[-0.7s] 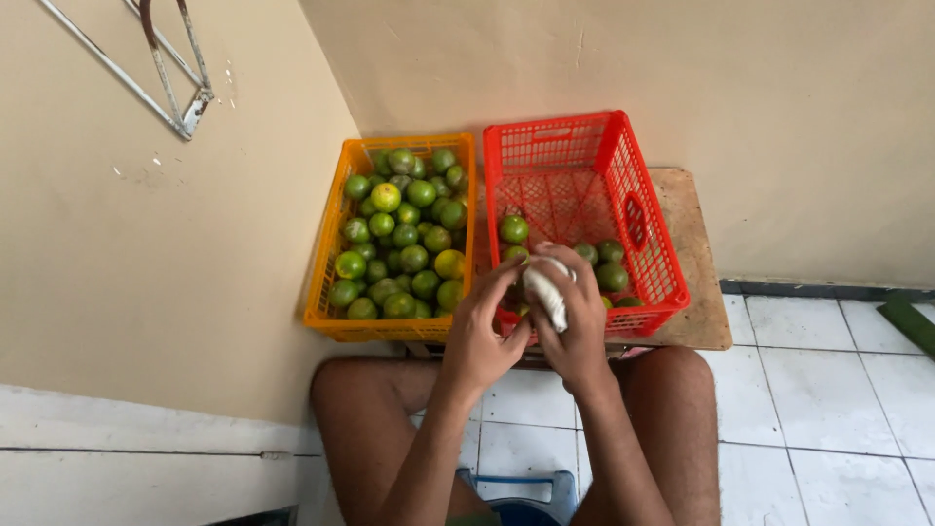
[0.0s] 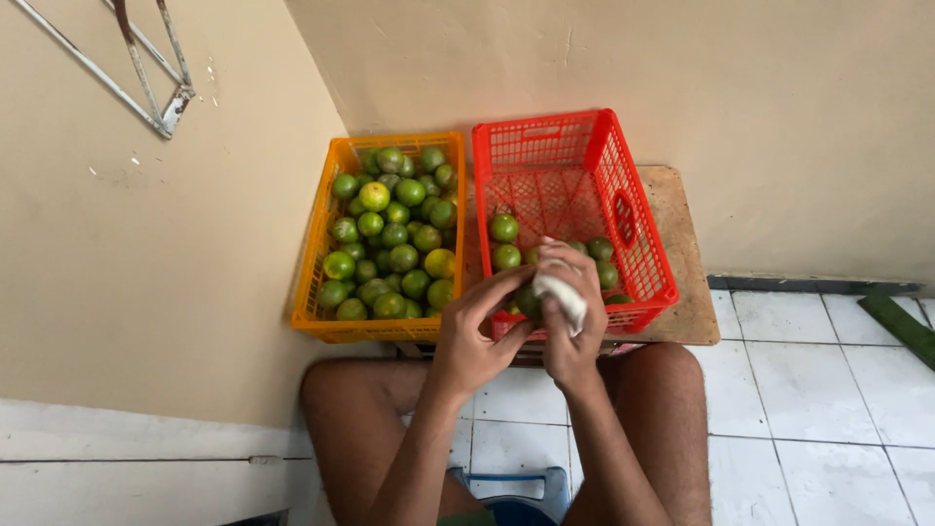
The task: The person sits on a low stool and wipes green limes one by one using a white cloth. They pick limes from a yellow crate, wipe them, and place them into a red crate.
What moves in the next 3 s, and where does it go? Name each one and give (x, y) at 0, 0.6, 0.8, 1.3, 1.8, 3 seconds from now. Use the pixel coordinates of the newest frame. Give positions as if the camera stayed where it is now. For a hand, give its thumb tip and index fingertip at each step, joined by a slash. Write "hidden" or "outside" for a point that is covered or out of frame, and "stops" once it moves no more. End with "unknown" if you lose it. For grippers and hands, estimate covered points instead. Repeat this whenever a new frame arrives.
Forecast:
white cloth: (562, 298) (574, 283) (582, 271) (557, 304) (552, 311) (557, 301)
green lime: (532, 300) (536, 291) (552, 302) (533, 295) hidden (535, 302)
left hand: (534, 316)/(535, 269) (550, 314)/(530, 274) (554, 322)/(546, 277) (544, 318)/(528, 282) (538, 309)/(534, 283) (544, 318)/(543, 268)
right hand: (545, 296)/(534, 268) (561, 284)/(543, 262) (584, 269)/(566, 253) (542, 305)/(531, 276) (520, 305)/(521, 278) (537, 291)/(547, 262)

